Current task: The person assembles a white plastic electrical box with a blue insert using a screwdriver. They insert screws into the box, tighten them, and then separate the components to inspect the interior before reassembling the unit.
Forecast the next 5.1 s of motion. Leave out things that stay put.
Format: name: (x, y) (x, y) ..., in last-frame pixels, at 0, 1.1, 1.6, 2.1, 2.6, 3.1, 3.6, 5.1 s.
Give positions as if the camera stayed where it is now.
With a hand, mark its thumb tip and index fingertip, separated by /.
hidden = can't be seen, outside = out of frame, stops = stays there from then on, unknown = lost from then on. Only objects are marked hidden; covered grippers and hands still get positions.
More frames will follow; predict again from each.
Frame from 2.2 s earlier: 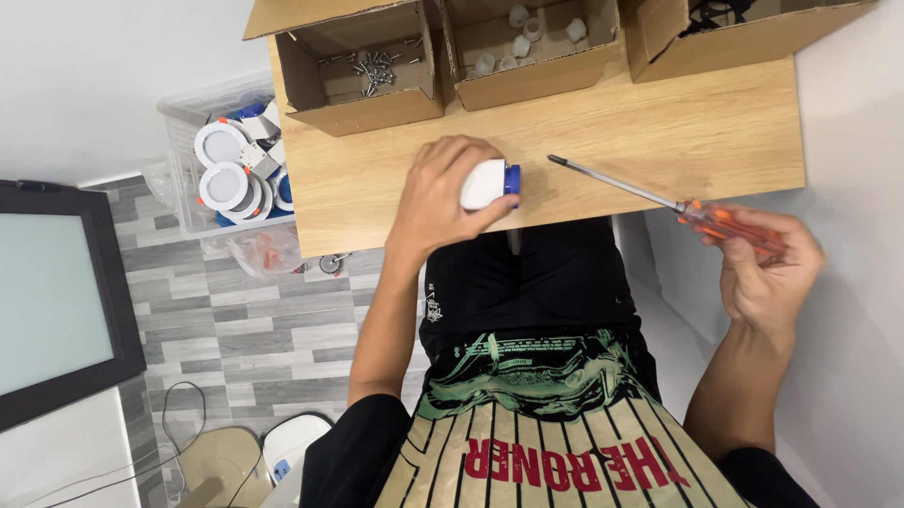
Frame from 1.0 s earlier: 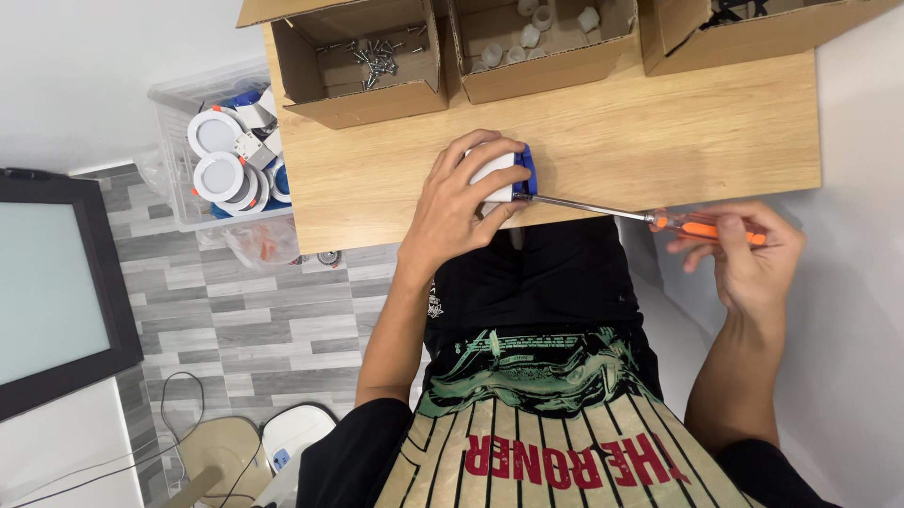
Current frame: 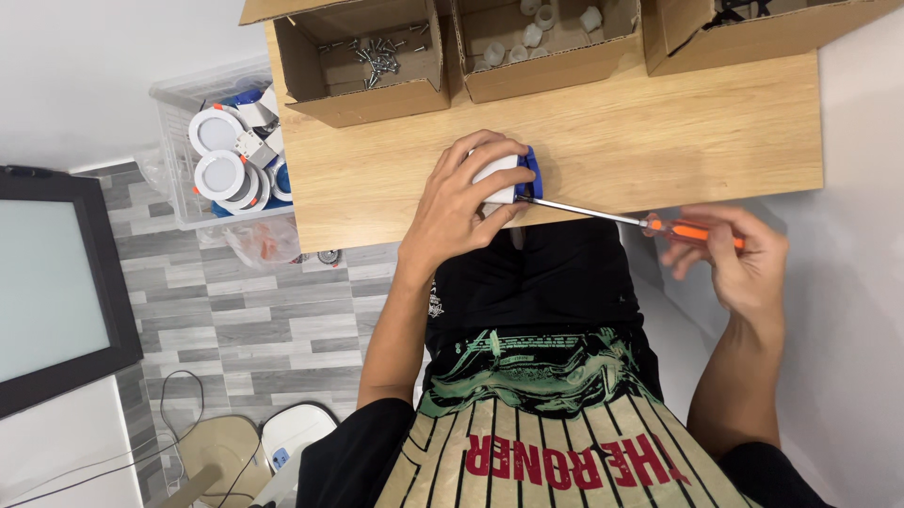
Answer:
right hand: (709, 220)/(684, 213) (708, 212)/(684, 219) (698, 238)/(691, 208) (694, 245)/(690, 210) (681, 247)/(700, 213) (681, 250)/(705, 223) (680, 245)/(705, 226) (701, 246)/(721, 247)

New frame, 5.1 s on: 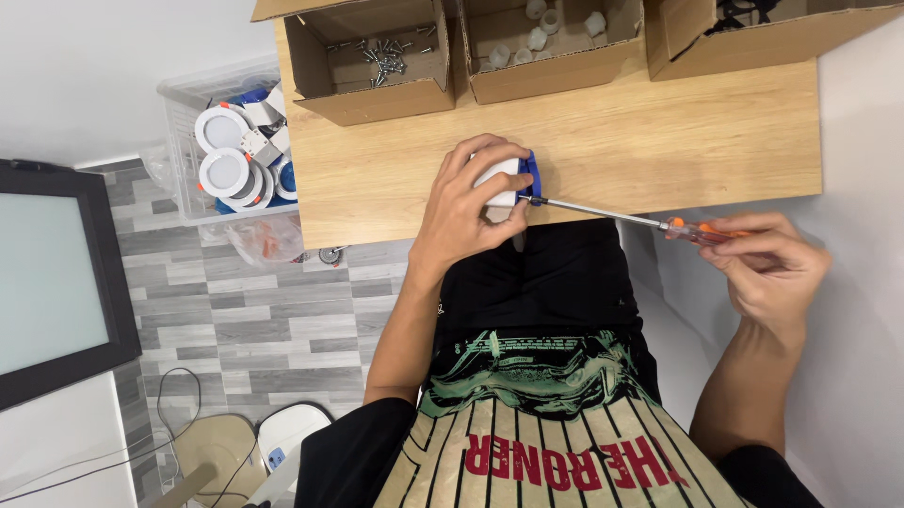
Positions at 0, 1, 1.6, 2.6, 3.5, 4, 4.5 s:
orange-handled screwdriver: (664, 226) (692, 179) (666, 139) (662, 127) (650, 112) stops
white plastic electrical box: (497, 182) (491, 176) (491, 176) (482, 169) (492, 158) stops
blue socket insert with flip lid: (530, 176) (523, 177) (523, 177) (501, 150) (543, 228) (544, 220) (460, 219)
small metal screw: (524, 196) (436, 98) hidden hidden hidden hidden hidden
black rubber gasket: hidden hidden hidden hidden (563, 222) (571, 220) (792, 115)
left hand: (526, 197)/(527, 187) (434, 107)/(430, 104) (474, 143)/(462, 132) (523, 181)/(512, 115) (549, 274)/(542, 217) (557, 261)/(549, 212) (454, 253)/(444, 199)
right hand: (703, 248)/(722, 249) (724, 195)/(747, 184) (698, 155)/(717, 141) (687, 145)/(707, 128) (581, 208)/(576, 195) (576, 204)/(575, 209) (830, 94)/(812, 108)

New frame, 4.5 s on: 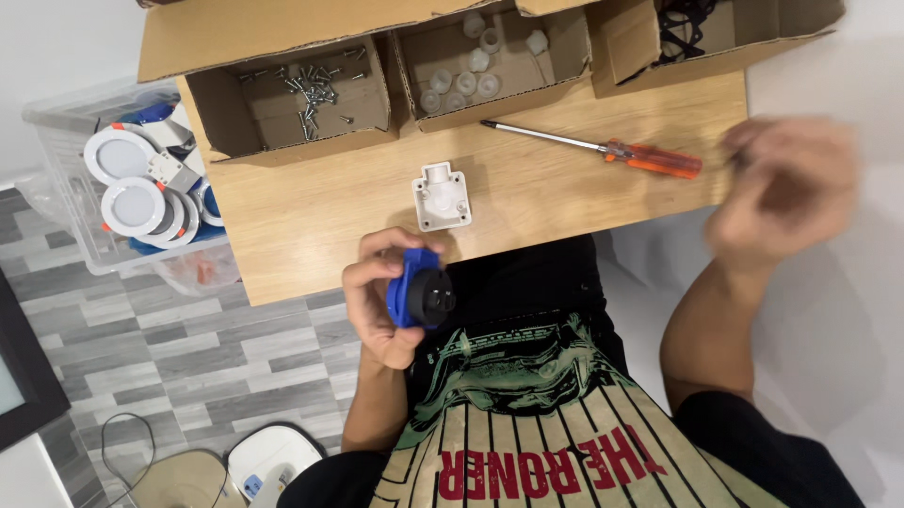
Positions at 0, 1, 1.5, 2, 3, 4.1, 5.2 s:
orange-handled screwdriver: (603, 148) (597, 155) (538, 242) (478, 275) (478, 285) (475, 300) (470, 296)
blue socket insert with flip lid: (421, 291) (411, 267) (413, 267) (425, 270) stops
left hand: (420, 331)/(400, 272) (371, 249)/(422, 239) (374, 249)/(428, 245) (387, 251)/(439, 246) (389, 250)/(437, 247) (397, 256)/(448, 255) (393, 253)/(444, 252)
right hand: (774, 139)/(758, 152) (562, 142)/(560, 138) (566, 256)/(541, 250) (515, 276)/(480, 277) (508, 289)/(479, 284) (505, 308)/(473, 296) (506, 296)/(473, 298)

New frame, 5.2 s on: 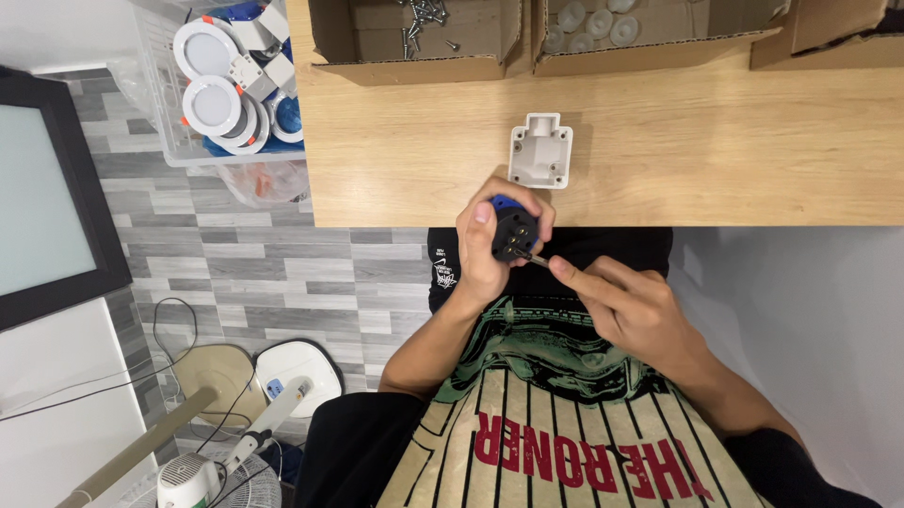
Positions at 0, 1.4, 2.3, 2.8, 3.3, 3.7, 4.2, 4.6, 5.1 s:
orange-handled screwdriver: (548, 264) (771, 151) (779, 155) stops
blue socket insert with flip lid: (511, 230) (521, 247) (574, 278) (602, 341) (596, 337) (609, 341) (602, 308) (594, 281) (574, 263)
left hand: (482, 200)/(533, 211) (510, 286)/(529, 200) (590, 321)/(578, 230) (603, 370)/(603, 287) (583, 373)/(605, 295) (607, 370)/(617, 281) (605, 344)/(611, 258) (606, 308)/(611, 256) (585, 296)/(576, 229)
right hand: (585, 272)/(551, 266) (754, 142)/(706, 122) (578, 320)/(592, 265) (612, 371)/(617, 324) (684, 270)/(650, 290) (624, 384)/(633, 336) (613, 342)/(631, 297) (611, 278)/(619, 234) (598, 278)/(598, 250)

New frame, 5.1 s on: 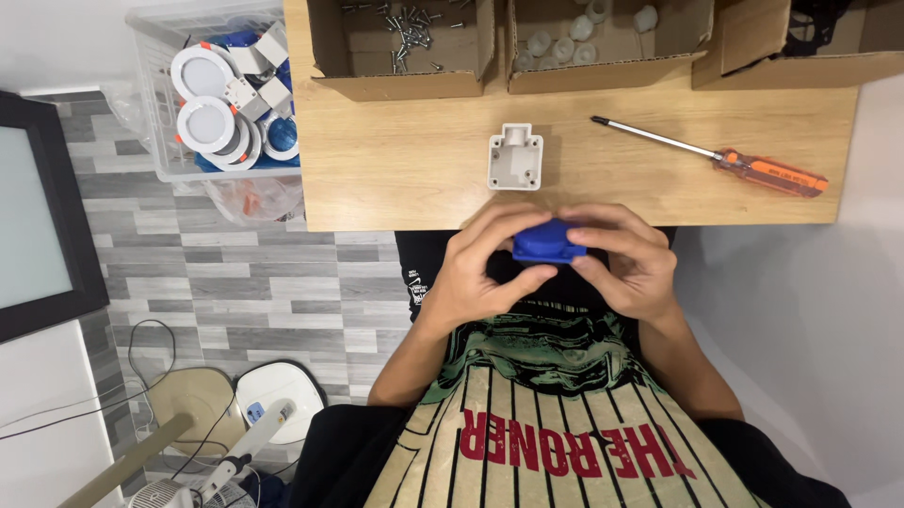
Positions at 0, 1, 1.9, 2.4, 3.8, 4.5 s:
blue socket insert with flip lid: (548, 243) (559, 237) (556, 232) (567, 234) (558, 235) (558, 232)
right hand: (570, 258)/(569, 233) (590, 242)/(572, 205) (561, 255)/(566, 236) (584, 244)/(585, 201) (587, 257)/(586, 191) (575, 270)/(583, 207)

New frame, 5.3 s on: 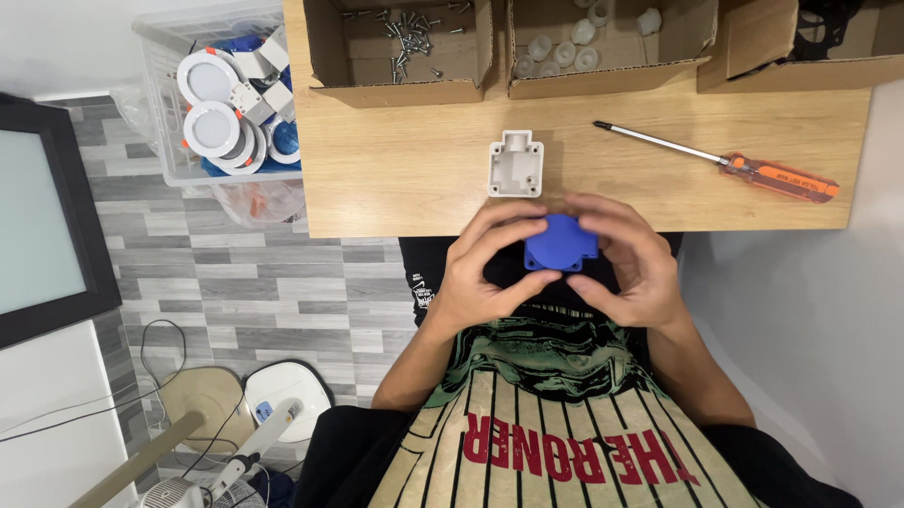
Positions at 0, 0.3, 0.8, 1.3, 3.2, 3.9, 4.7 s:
white plastic electrical box: (516, 165) (516, 165) (516, 165) (516, 165) (516, 165) (515, 172) (560, 223)
right hand: (564, 277)/(579, 219) (578, 251)/(584, 208) (562, 271)/(565, 266) (574, 255)/(583, 214) (590, 220)/(601, 190) (578, 210)/(583, 177) (594, 229)/(574, 170)

